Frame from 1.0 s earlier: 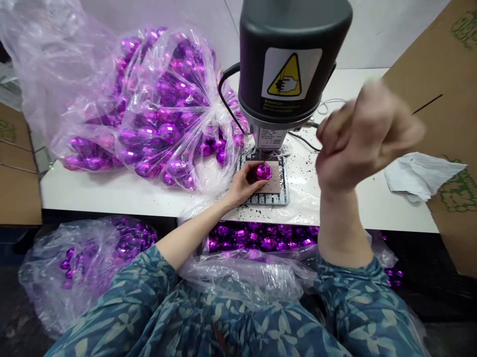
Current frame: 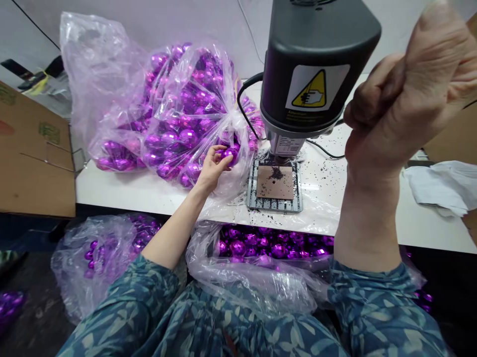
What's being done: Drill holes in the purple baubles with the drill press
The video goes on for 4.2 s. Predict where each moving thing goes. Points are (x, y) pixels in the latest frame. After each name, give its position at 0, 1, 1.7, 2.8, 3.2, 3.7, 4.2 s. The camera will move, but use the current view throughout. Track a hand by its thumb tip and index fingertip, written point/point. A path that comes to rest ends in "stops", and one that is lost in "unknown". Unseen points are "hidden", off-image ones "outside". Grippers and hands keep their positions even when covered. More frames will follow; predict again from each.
shiny purple bauble: (230, 155) (276, 178) (278, 179) (268, 190) hidden hidden hidden
shiny purple bauble: hidden (234, 152) (234, 152) (234, 152) (234, 152) (231, 143) (240, 159)
drill press feed lever: (339, 125) (342, 127) (334, 137) (337, 130) (335, 126) (337, 126) (339, 127)
left hand: (233, 157)/(227, 150) (277, 187)/(272, 171) (281, 189)/(274, 171) (274, 202)/(268, 187) (248, 222)/(255, 218) (236, 156)/(244, 150) (231, 151)/(237, 149)

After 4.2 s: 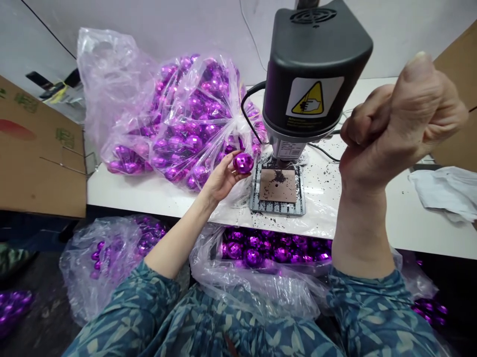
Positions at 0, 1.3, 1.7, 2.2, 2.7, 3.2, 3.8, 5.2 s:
shiny purple bauble: (243, 163) (283, 182) (282, 181) (281, 181) (281, 182) (273, 263) hidden hidden
drill press feed lever: (336, 132) (340, 137) (335, 138) (331, 144) (330, 147) (332, 137) (334, 131) (339, 137)
left hand: (234, 155)/(239, 153) (281, 191)/(276, 173) (282, 191)/(275, 174) (281, 192)/(276, 175) (282, 191)/(276, 175) (270, 277)/(280, 264) (230, 161)/(232, 158) (281, 189)/(275, 172)
right hand: (425, 64)/(368, 138) (473, 85)/(369, 137) (415, 109)/(365, 161) (362, 158)/(357, 185) (352, 165)/(343, 189) (434, 70)/(371, 130) (443, 66)/(378, 145) unknown

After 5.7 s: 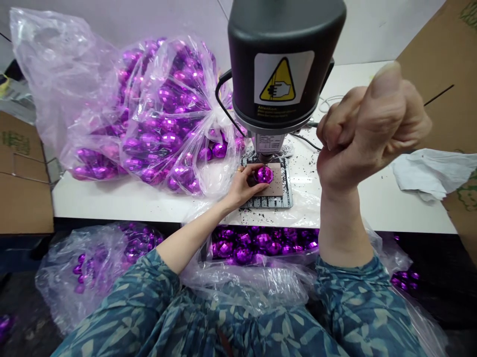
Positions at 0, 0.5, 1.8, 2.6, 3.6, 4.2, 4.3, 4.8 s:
shiny purple bauble: (265, 176) (264, 175) (262, 261) stops
shiny purple bauble: (219, 150) (219, 150) (219, 150) (227, 166) (260, 173) (263, 175) stops
left hand: (267, 185)/(261, 166) (267, 185)/(261, 167) (223, 175)/(230, 171) (233, 163)/(233, 154) (263, 182)/(258, 163) (266, 184)/(261, 165) stops

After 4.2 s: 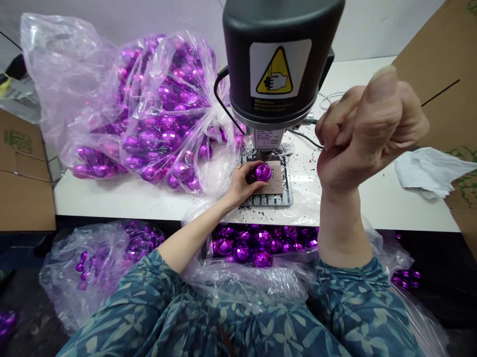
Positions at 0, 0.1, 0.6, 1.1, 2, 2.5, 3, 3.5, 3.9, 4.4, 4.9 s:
shiny purple bauble: (262, 173) (264, 175) (265, 173) (265, 172) (258, 173) (251, 247) hidden hidden hidden hidden hidden
shiny purple bauble: hidden hidden hidden hidden hidden hidden hidden (223, 160) (241, 168) (259, 170) (263, 173)
left hand: (266, 182)/(261, 163) (267, 184)/(262, 164) (269, 181)/(263, 164) (268, 182)/(262, 165) (265, 183)/(255, 170) (252, 262)/(259, 238) (216, 153)/(219, 153) (221, 155)/(230, 147) (243, 167)/(243, 157) (262, 177)/(258, 162) (267, 183)/(262, 164)
right hand: (388, 75)/(341, 147) (386, 78)/(340, 149) (378, 88)/(340, 153) (346, 133)/(333, 164) (407, 17)/(335, 104) unknown

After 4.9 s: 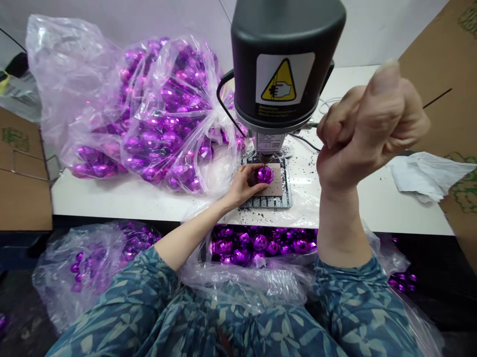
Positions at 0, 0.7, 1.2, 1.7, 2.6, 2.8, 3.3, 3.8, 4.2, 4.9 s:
shiny purple bauble: (264, 176) (263, 176) (264, 175) (275, 251) (276, 257) stops
shiny purple bauble: hidden hidden hidden hidden (216, 143) (226, 155) (249, 175) (260, 175) (264, 175) (265, 176)
drill press feed lever: (312, 125) (310, 133) (310, 135) (307, 132) (312, 122) (313, 123) (315, 126) (318, 127) (318, 127) (314, 130)
left hand: (267, 185)/(262, 166) (267, 185)/(261, 167) (267, 185)/(262, 167) (281, 269)/(282, 250) (221, 153)/(223, 143) (223, 145)/(228, 143) (251, 179)/(249, 163) (262, 182)/(259, 165) (268, 184)/(261, 168) (269, 184)/(261, 168)
right hand: (387, 72)/(337, 140) (338, 148)/(335, 175) (333, 157)/(325, 179) (425, 55)/(329, 111) (407, 54)/(353, 145) (404, 60)/(353, 146) (396, 70)/(343, 139) (425, 78)/(348, 140) unknown

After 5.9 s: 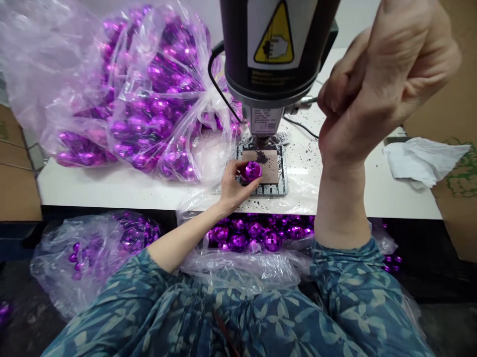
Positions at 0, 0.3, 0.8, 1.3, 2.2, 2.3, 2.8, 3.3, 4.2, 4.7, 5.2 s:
shiny purple bauble: (252, 172) (255, 248) (261, 245) stops
shiny purple bauble: hidden hidden (218, 124) (224, 133) (237, 154) (243, 153) (253, 154) (259, 160) stops
drill press feed lever: (312, 100) (310, 107) (315, 91) (316, 92) (317, 97) (318, 96) (318, 98) (317, 99) (321, 96) (314, 102) (312, 112)
left hand: (261, 179)/(250, 165) (254, 269)/(265, 248) (213, 138)/(222, 133) unknown

